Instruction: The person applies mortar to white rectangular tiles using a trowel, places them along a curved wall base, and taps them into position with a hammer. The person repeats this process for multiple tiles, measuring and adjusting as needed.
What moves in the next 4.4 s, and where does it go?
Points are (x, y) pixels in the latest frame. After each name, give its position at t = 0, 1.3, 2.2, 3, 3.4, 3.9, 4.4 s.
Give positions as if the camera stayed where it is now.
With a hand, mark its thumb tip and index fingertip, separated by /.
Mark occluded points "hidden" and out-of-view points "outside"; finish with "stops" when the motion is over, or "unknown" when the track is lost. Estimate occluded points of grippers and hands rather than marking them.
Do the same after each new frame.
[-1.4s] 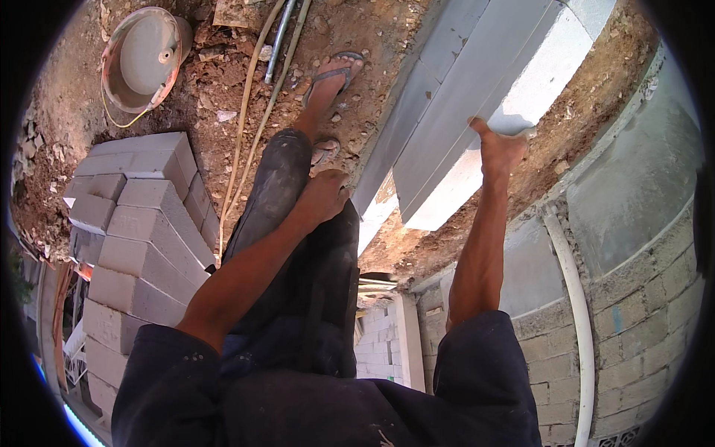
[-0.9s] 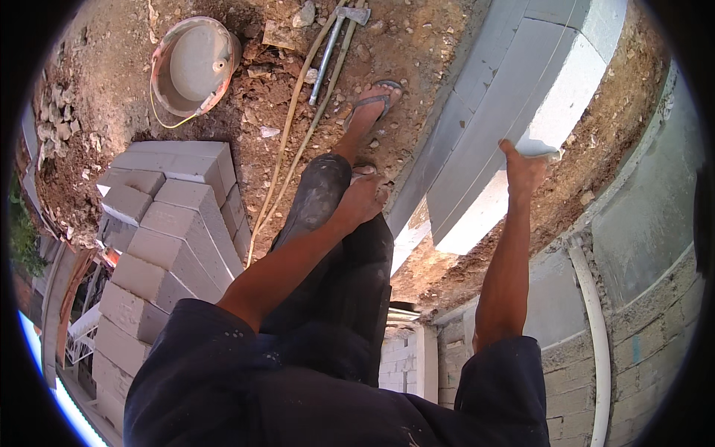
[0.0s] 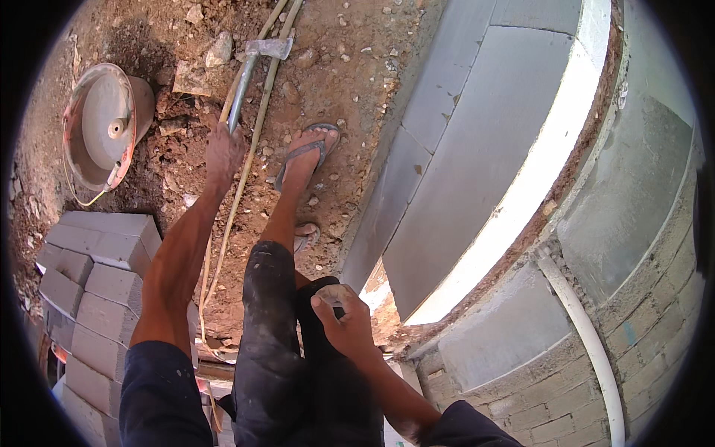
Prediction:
metal hatchet hammer: (247, 76) (530, 254) (477, 307) (420, 384) (432, 368) (418, 359) (422, 354)
left hand: (244, 124)/(232, 129) (474, 224)/(484, 202) (469, 217)/(488, 194) (441, 260)/(452, 247) (441, 263)/(453, 249) (444, 262)/(455, 252) (477, 227)/(532, 198)
right hand: (316, 297)/(321, 292) (466, 243)/(457, 239) (412, 298)/(406, 296) (374, 367)/(367, 354) (386, 347)/(382, 341) (379, 333)/(377, 328) (358, 359)/(357, 353)

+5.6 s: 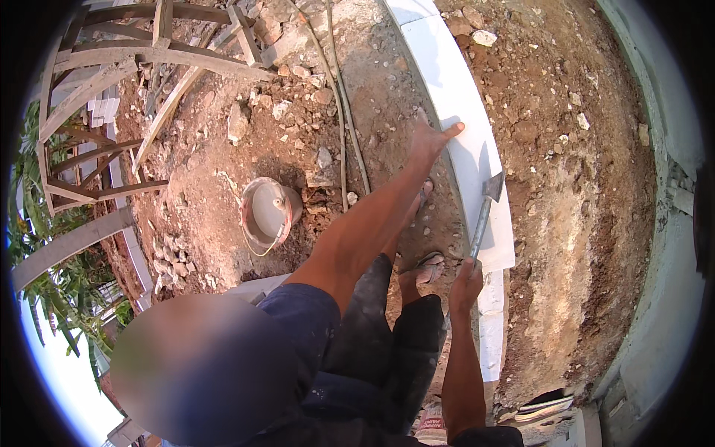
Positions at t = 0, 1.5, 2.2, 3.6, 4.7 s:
metal hatchet hammer: (486, 212) (515, 149) (508, 229) (487, 74) (478, 342)
left hand: (460, 125)/(417, 105) (469, 117)/(453, 109) (453, 115)/(456, 111) (473, 121)/(438, 101) (467, 170)/(420, 151)
right hand: (469, 259)/(463, 263) (522, 181)/(529, 195) (516, 252)/(523, 255) (491, 95)/(510, 117) (466, 364)/(453, 369)

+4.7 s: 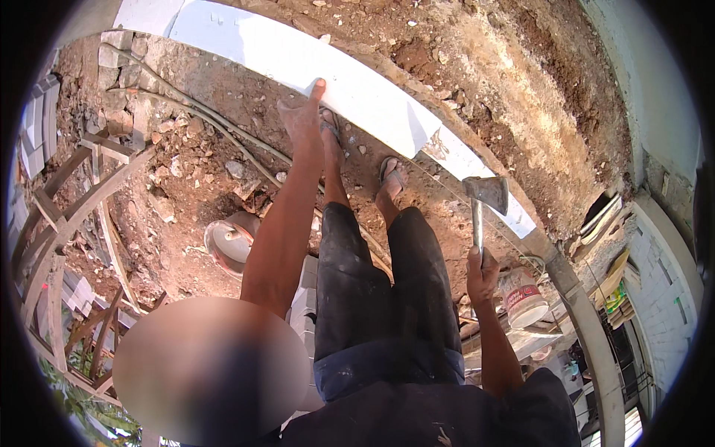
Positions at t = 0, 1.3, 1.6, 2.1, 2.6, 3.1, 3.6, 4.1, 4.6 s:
metal hatchet hammer: (479, 215) (457, 198) (391, 214) (391, 228) (388, 232) (363, 219) stops
left hand: (320, 82)/(276, 103) (319, 117)/(277, 89) (345, 265)/(336, 260) (432, 322)/(416, 310) (438, 321)/(424, 316) (461, 322)/(452, 312) (384, 312)/(379, 306) (263, 270)/(275, 266) (224, 273)/(228, 271)
right hand: (476, 249)/(470, 259) (460, 248)/(464, 243) (412, 242)/(415, 233) (396, 261)/(406, 253) (396, 263)/(403, 255) (424, 256)/(427, 248) (382, 209)/(384, 201) (250, 226)/(251, 205) (241, 241)/(242, 228)

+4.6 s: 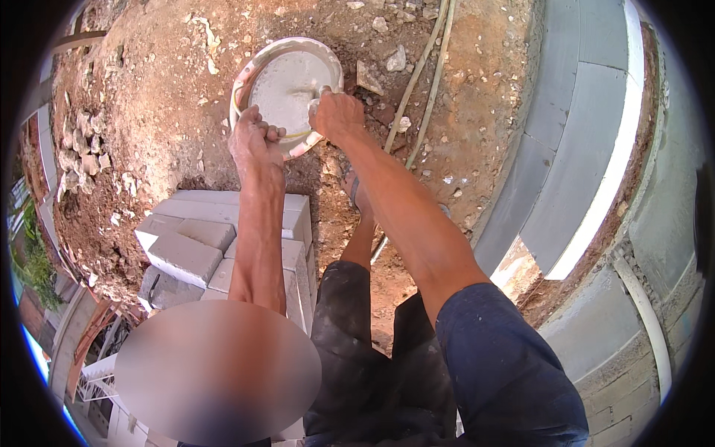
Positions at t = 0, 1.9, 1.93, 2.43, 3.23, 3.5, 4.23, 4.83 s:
mortar bucket with yellow handle: (288, 95) (468, 179) stops
mortar trowel: (316, 101) (475, 222) (476, 221) (483, 268) (492, 296) (493, 280) (477, 236) (476, 309)
left hand: (255, 110)/(260, 115) (379, 282)/(365, 271) (381, 294)/(366, 283) (381, 348)/(380, 332) (368, 358)/(363, 345) stops
right hand: (313, 110)/(331, 101) (470, 240)/(476, 237) (469, 245)/(473, 243) (475, 285)/(463, 284) (471, 308)/(475, 309) (473, 298)/(481, 293) (476, 251)/(463, 248) (460, 323)/(466, 323)

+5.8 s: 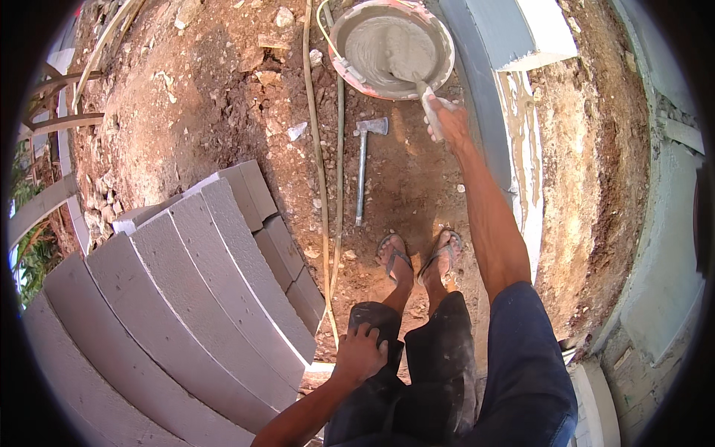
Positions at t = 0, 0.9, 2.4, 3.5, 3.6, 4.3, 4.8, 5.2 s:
mortar trowel: (417, 76) (516, 291) (412, 73) (519, 280) (521, 275) (474, 257) (433, 126) (413, 67)
left hand: (385, 343)/(375, 332) (377, 346)/(369, 332) (387, 352)/(375, 341) (382, 369)/(373, 355) (383, 369)/(374, 355) (379, 374)/(372, 358) (389, 362)/(377, 349) (383, 353)/(372, 341)
right hand: (427, 95)/(424, 105) (501, 316)/(514, 313) (421, 86)/(418, 101) (506, 310)/(514, 309) (509, 296)/(518, 297) (444, 257)/(450, 273) (426, 167)/(444, 160) (421, 79)/(420, 94)

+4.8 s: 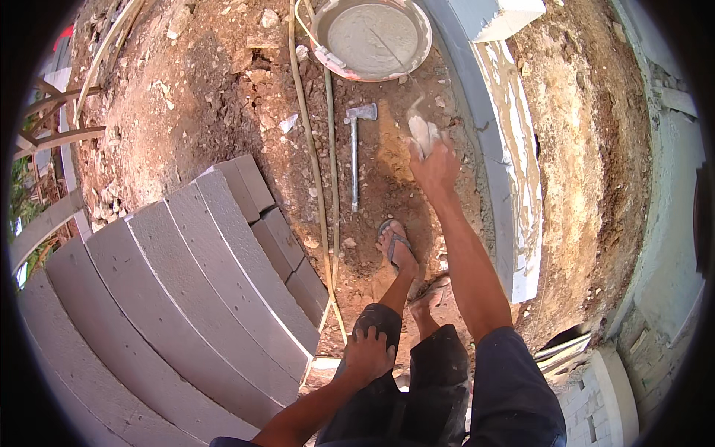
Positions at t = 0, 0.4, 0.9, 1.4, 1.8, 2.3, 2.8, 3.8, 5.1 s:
mortar trowel: (416, 103) (391, 49) (414, 113) (529, 282) (509, 285) (451, 256) (384, 46) (512, 286) (515, 93)
left hand: (392, 349)/(379, 337) (385, 339)/(373, 327) (374, 341)/(363, 325) (382, 357)/(374, 340) (381, 365)/(373, 348) (387, 360)/(377, 343) (389, 343)/(377, 327) (384, 356)/(375, 339) (394, 354)/(381, 335)
right hand: (412, 143)/(431, 136) (399, 59)/(402, 75) (447, 155)/(429, 171) (515, 312)/(528, 309) (478, 301)/(494, 307) (423, 281)/(443, 280) (386, 77)/(397, 74) (498, 315)/(508, 315) (506, 144)/(520, 149)

